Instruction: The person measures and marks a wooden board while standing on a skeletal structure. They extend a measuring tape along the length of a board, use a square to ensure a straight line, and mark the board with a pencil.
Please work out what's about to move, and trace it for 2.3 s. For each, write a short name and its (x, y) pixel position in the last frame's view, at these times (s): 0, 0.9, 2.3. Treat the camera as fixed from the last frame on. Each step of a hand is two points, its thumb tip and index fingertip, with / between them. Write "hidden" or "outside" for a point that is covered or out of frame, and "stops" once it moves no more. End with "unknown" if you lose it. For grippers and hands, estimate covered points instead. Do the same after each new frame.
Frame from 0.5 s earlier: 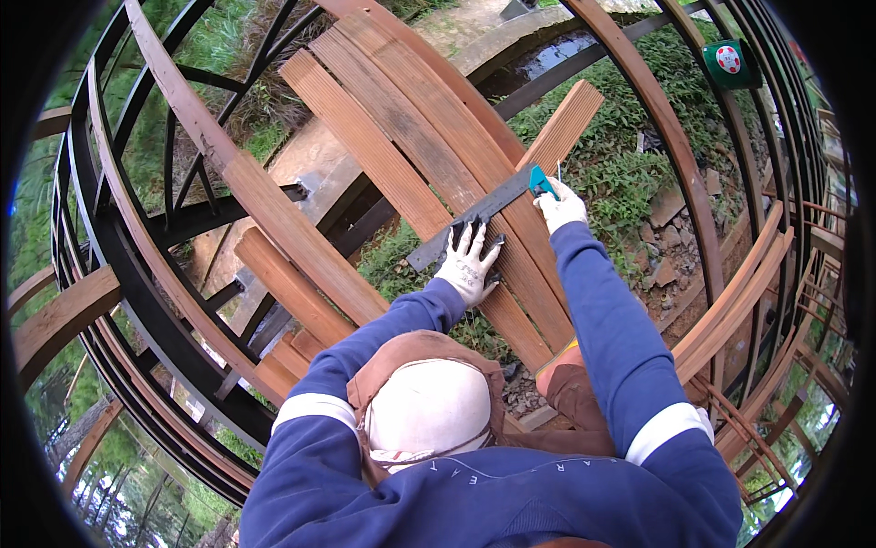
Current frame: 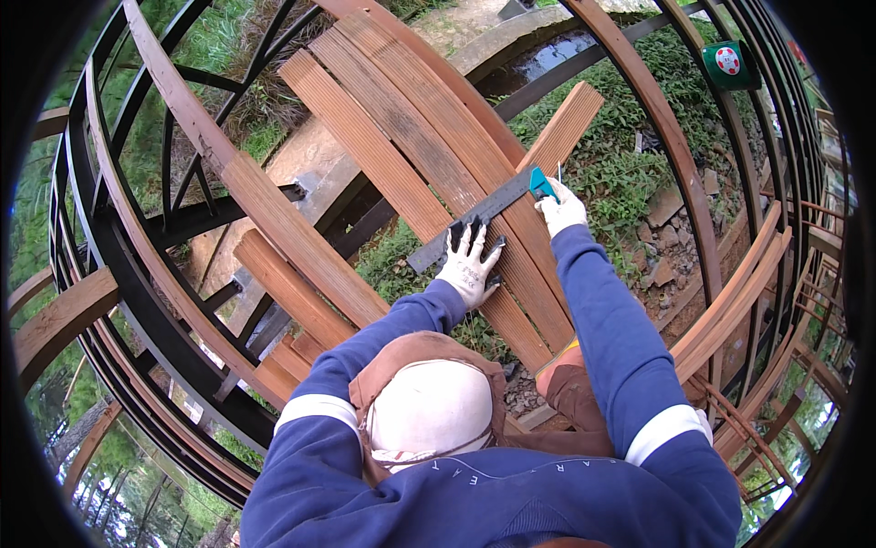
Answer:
thin marking pencil: (560, 177) (561, 177) (522, 177)
right hand: (543, 199)/(545, 180) (555, 204)/(548, 184) (528, 173)/(520, 167)

